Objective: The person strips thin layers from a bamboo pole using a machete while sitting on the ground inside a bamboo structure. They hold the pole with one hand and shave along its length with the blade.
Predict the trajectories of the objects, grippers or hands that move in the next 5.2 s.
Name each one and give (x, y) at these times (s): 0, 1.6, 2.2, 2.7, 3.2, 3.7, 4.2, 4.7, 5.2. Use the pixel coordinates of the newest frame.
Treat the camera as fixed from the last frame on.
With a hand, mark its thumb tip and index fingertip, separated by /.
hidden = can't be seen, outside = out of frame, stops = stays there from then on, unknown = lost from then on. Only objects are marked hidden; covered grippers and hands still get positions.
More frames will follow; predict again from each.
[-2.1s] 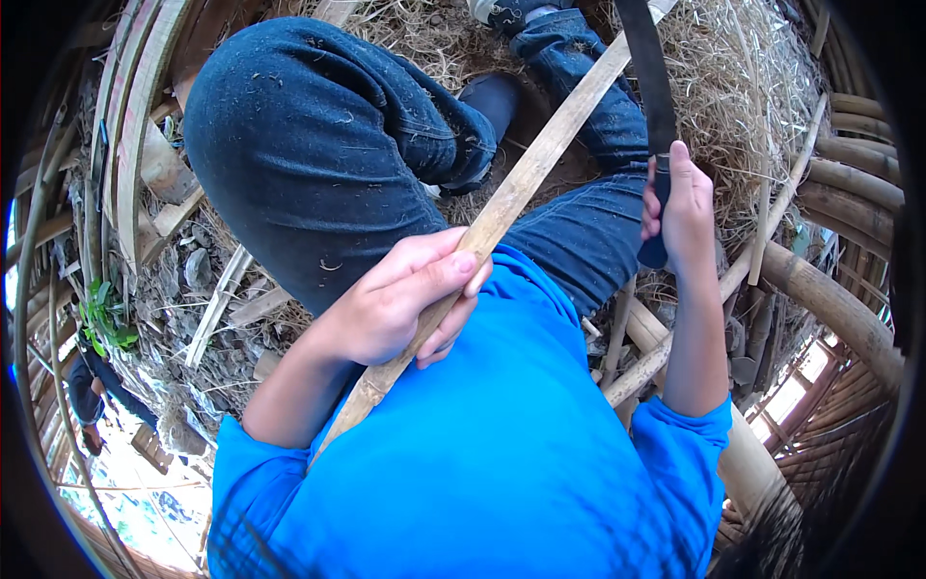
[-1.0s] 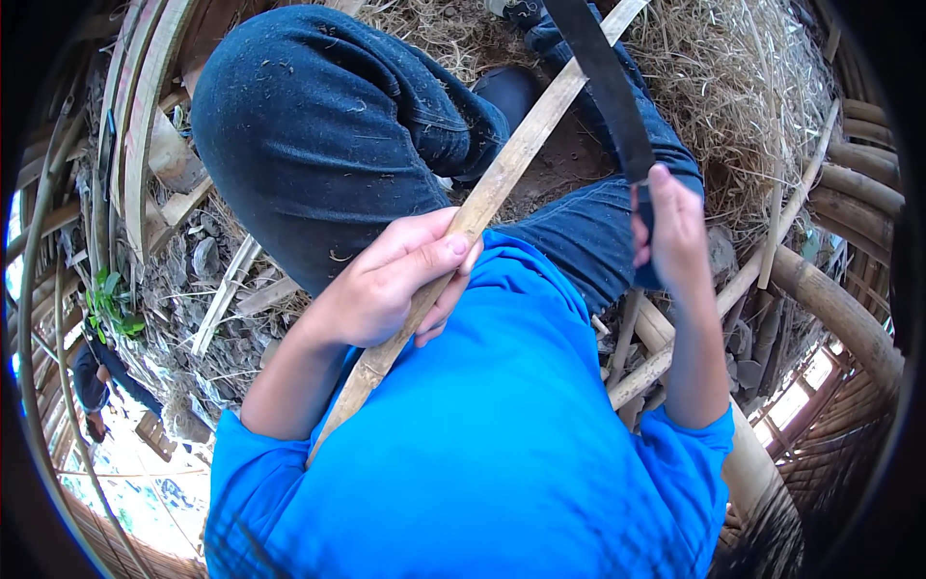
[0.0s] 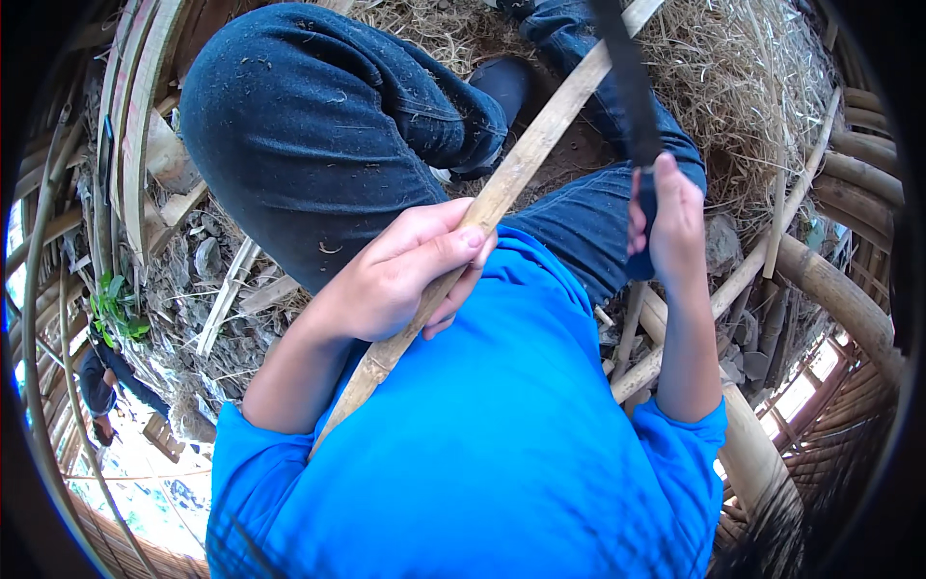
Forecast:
long thin bamboo strip: (503, 187) (561, 245) (584, 198) (724, 136) outside hidden outside outside outside
machete with dark handle: (638, 104) (736, 166) (851, 273) (846, 203) (772, 91) (828, 67) outside outside outside
left hand: (485, 221)/(472, 253) (519, 304)/(508, 259) (317, 347)/(288, 285) (337, 307)/(332, 316) (341, 263)/(325, 280) (324, 193)/(306, 213) (393, 147)/(374, 165) (372, 181)/(355, 177) (383, 156)/(361, 164)
right hand: (653, 158)/(625, 196) (622, 178)/(638, 195) (764, 240)/(741, 261) (770, 207)/(754, 206) (695, 206)/(691, 198) (765, 220)/(819, 180) (662, 83)/(683, 58) (608, 36)/(631, 34) (561, 36)/(577, 29)

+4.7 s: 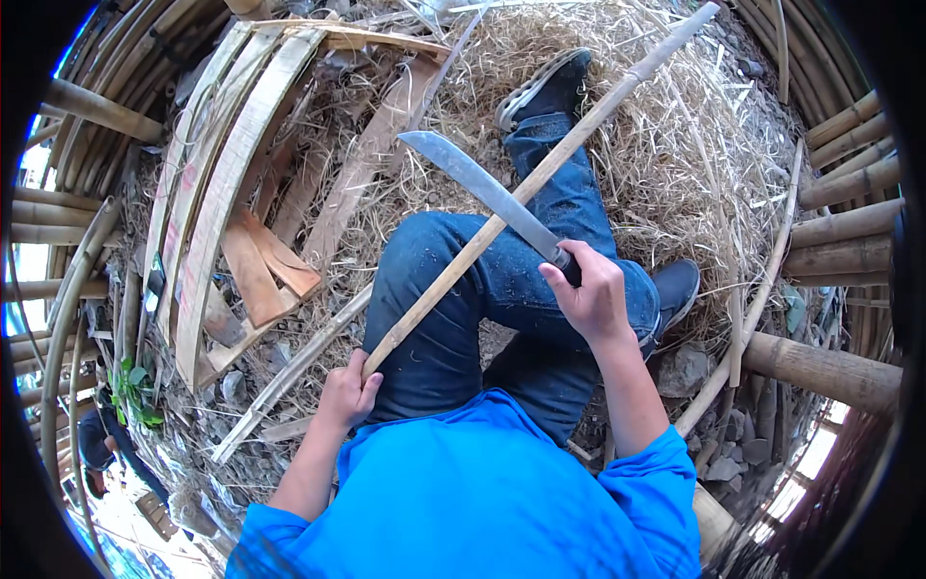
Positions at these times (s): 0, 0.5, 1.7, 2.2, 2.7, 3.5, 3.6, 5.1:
long thin bamboo strip: (530, 188) (530, 202) (526, 194) (515, 195) (508, 197) (501, 204) (504, 201) (472, 227)
machete with dark handle: (499, 203) (444, 211) (580, 160) (570, 193) (553, 210) (535, 227) (546, 220) (433, 298)
left hand: (380, 369)/(367, 362) (387, 353)/(371, 353) (370, 333)/(354, 351) (368, 332)/(354, 348) (369, 331)/(354, 347) (369, 331)/(358, 344) (371, 331)/(361, 343) (374, 334)/(372, 338)
right hand: (542, 261)/(563, 247) (510, 260)/(522, 252) (588, 212)/(600, 198) (576, 245)/(593, 230) (567, 256)/(583, 241) (547, 277)/(560, 259) (543, 276)/(557, 255) (472, 337)/(479, 319)

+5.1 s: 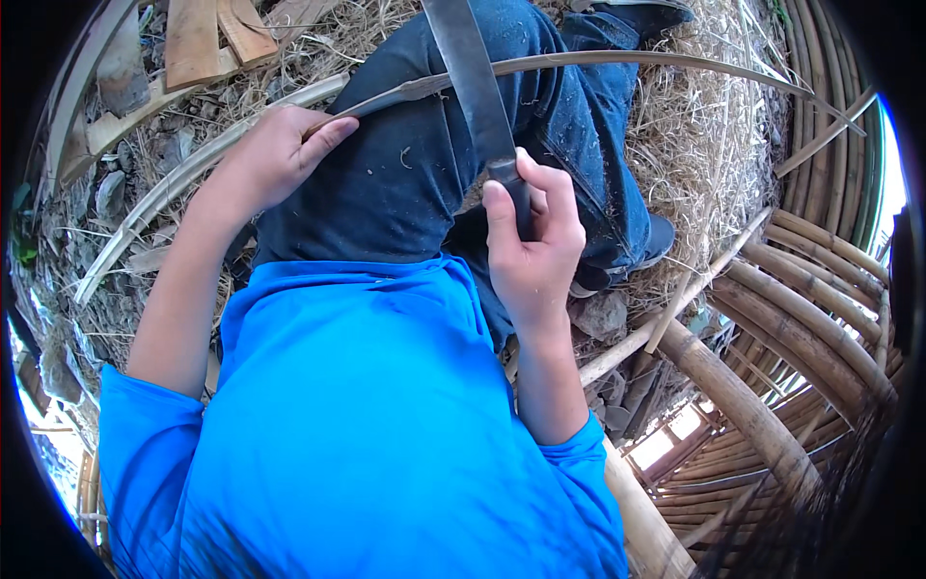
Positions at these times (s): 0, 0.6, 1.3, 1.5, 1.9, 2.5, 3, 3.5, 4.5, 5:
long thin bamboo strip: (567, 58) (571, 55) (576, 55) (586, 54) (573, 60) (581, 61) (584, 58) (569, 66) (576, 60) (579, 60)
machete with dark handle: (482, 104) (598, 97) (609, 102) (559, 99) (623, 103) (670, 114) (639, 111) (596, 103) (531, 125) (529, 134)
left hand: (354, 123)/(334, 132) (350, 119)/(321, 139) (351, 113)/(303, 140) (350, 115)/(303, 141) (359, 122)/(320, 143) (358, 128)/(327, 137) stops
right hand: (513, 177)/(531, 159) (601, 166)/(619, 155) (569, 164)/(589, 151) (548, 166)/(568, 154) (594, 163)/(611, 153) (636, 167)/(658, 159) (608, 164)/(629, 154) (556, 170)/(577, 159) (525, 211)/(550, 196) (515, 219)/(541, 205)

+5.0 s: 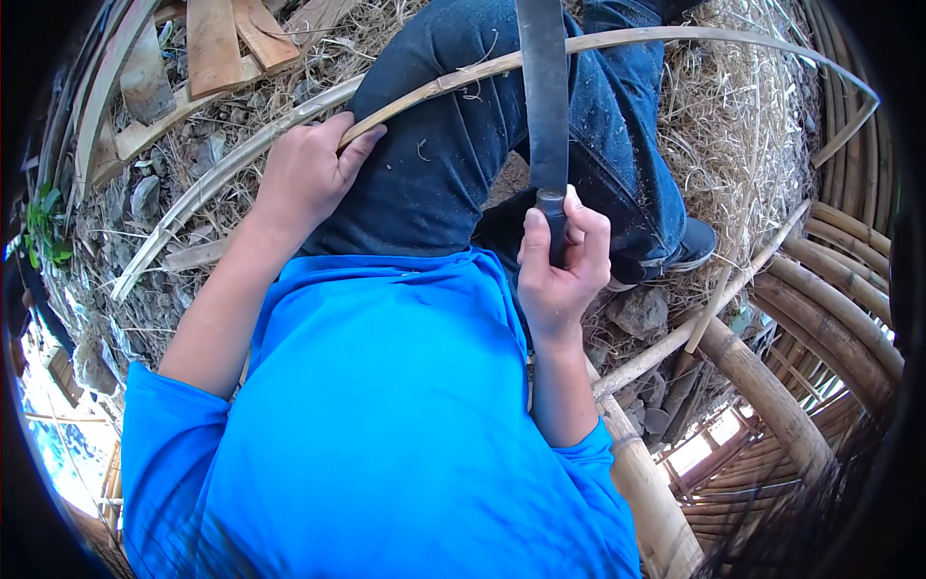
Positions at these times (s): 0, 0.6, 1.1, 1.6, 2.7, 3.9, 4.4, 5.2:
long thin bamboo strip: (590, 41) (608, 40) (583, 41) (609, 32) (625, 34) (611, 32) (608, 35) (602, 27)
machete with dark handle: (547, 119) (577, 114) (502, 121) (570, 107) (672, 68) (670, 77) (677, 73) (658, 75)
left hand: (374, 124)/(347, 135) (378, 122)/(351, 133) (378, 122)/(349, 135) (367, 120)/(339, 140) (365, 106)/(313, 139) (368, 108)/(321, 135) stops
right hand: (539, 206)/(565, 191) (536, 196)/(556, 182) (487, 211)/(508, 191) (557, 189)/(584, 168) (689, 141)/(688, 131) (664, 144)/(663, 134) (643, 139)/(644, 131) (645, 146)/(648, 139)

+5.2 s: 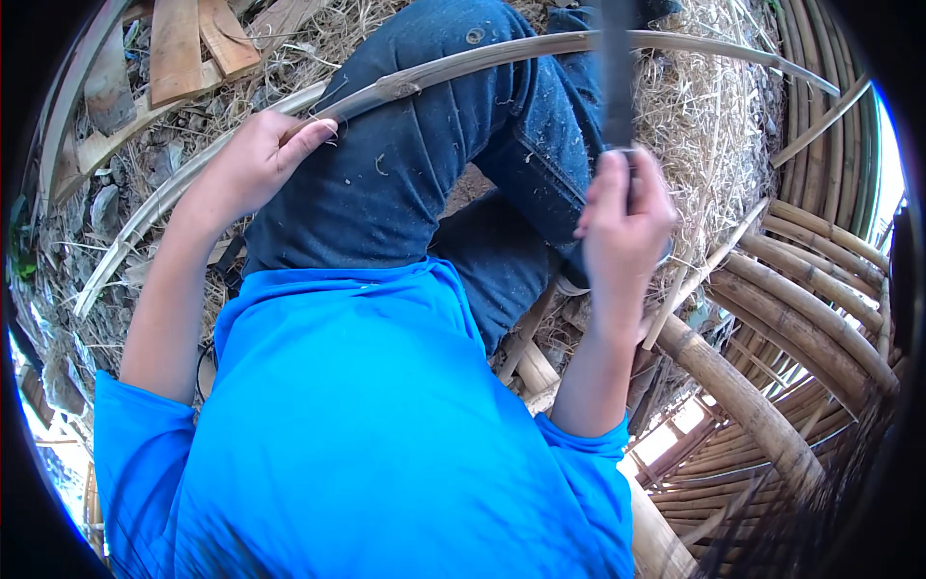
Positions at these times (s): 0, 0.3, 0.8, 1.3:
machete with dark handle: (618, 90) (592, 93) (584, 92) (593, 90)
left hand: (331, 121)/(286, 150) (332, 125)/(300, 146) (333, 128)/(307, 145) (332, 126)/(300, 149)
right hand: (601, 160)/(603, 152) (588, 156)/(586, 148) (577, 155)/(585, 143) (572, 153)/(584, 137)

